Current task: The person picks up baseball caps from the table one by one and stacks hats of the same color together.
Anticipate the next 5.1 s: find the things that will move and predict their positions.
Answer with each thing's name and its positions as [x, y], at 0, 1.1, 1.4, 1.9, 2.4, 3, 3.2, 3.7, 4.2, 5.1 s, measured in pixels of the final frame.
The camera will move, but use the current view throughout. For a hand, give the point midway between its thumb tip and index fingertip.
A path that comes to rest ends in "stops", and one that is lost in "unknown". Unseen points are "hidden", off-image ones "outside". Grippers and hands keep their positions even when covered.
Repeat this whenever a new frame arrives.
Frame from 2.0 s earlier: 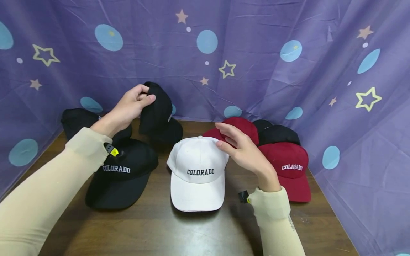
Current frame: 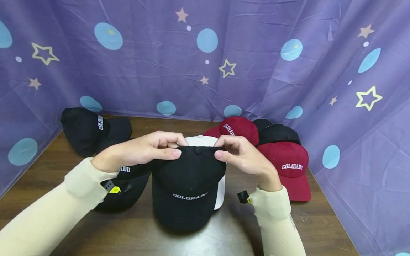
black Colorado cap: [188, 185] [168, 189] [147, 178] [119, 170] [110, 174] [115, 175] [115, 175] [114, 175] [115, 169] [120, 170]
left hand: [180, 155] [143, 156] [124, 141] [98, 133] [93, 140] [99, 143] [100, 143] [100, 143] [100, 140] [88, 132]
right hand: [210, 155] [190, 150] [171, 140] [141, 140] [130, 146] [134, 149] [135, 149] [133, 150] [132, 154] [145, 147]

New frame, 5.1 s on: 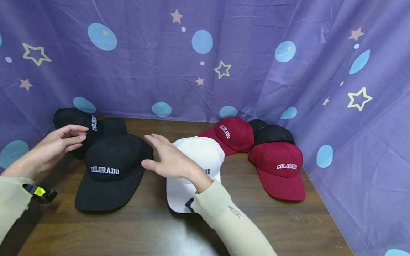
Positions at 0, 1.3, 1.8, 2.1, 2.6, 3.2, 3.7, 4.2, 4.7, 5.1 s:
black Colorado cap: [85, 124] [85, 124] [87, 103] [88, 95] [89, 86] [149, 144] [163, 187] [163, 190] [161, 195] [150, 191]
right hand: [140, 148] [185, 138] [185, 140] [186, 140] [192, 136] [199, 130] [189, 140] [188, 158] [182, 158] [173, 158]

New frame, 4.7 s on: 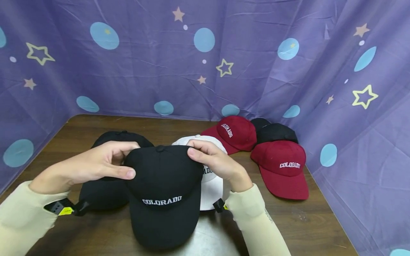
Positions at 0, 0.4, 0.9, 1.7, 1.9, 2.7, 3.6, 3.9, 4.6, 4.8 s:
black Colorado cap: [163, 193] [152, 189] [137, 178] [104, 164] [104, 167] [111, 170] [110, 169] [111, 167] [105, 164] [105, 164]
left hand: [137, 169] [124, 161] [104, 141] [85, 127] [87, 132] [95, 141] [93, 140] [93, 140] [86, 128] [90, 123]
right hand: [184, 157] [175, 156] [157, 143] [126, 137] [125, 142] [129, 148] [133, 143] [134, 143] [146, 126] [169, 114]

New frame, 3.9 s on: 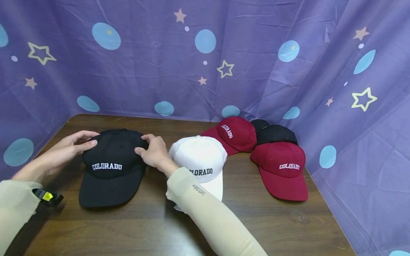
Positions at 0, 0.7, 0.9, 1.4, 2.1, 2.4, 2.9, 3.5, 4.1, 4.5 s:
black Colorado cap: [274, 134] [274, 134] [274, 134] [274, 134] [274, 134] [274, 134] [274, 134] [268, 132] [273, 118] [260, 105]
left hand: [94, 140] [87, 128] [91, 123] [122, 120] [167, 136] [173, 141] [172, 141] [172, 142] [168, 139] [167, 134]
right hand: [134, 143] [147, 126] [170, 115] [254, 106] [295, 128] [298, 133] [294, 137] [285, 130] [294, 102] [288, 93]

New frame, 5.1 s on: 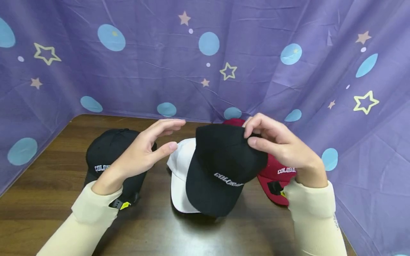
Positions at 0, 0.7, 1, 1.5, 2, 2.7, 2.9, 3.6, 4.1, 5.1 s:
black Colorado cap: [223, 168] [199, 204] [197, 204] [193, 197] [188, 187] [173, 177] [156, 171] [112, 160] [108, 165] [112, 170]
left hand: [176, 135] [191, 177] [189, 179] [176, 164] [166, 149] [148, 140] [129, 132] [90, 124] [87, 132] [93, 141]
right hand: [244, 140] [202, 170] [202, 169] [213, 164] [211, 154] [192, 146] [175, 140] [132, 133] [125, 138] [130, 146]

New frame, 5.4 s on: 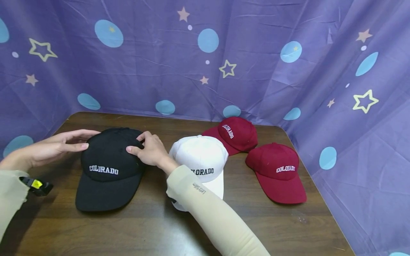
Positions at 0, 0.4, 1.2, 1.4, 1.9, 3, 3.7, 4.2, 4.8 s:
red Colorado cap: [277, 171] [277, 171] [277, 171] [277, 171] [277, 171] [277, 171] [277, 171] [276, 176] [270, 175]
left hand: [90, 139] [89, 138] [83, 126] [92, 121] [140, 122] [237, 144] [257, 153] [250, 154] [246, 149]
right hand: [128, 144] [128, 144] [152, 131] [181, 128] [249, 121] [289, 136] [285, 145] [285, 150] [279, 149]

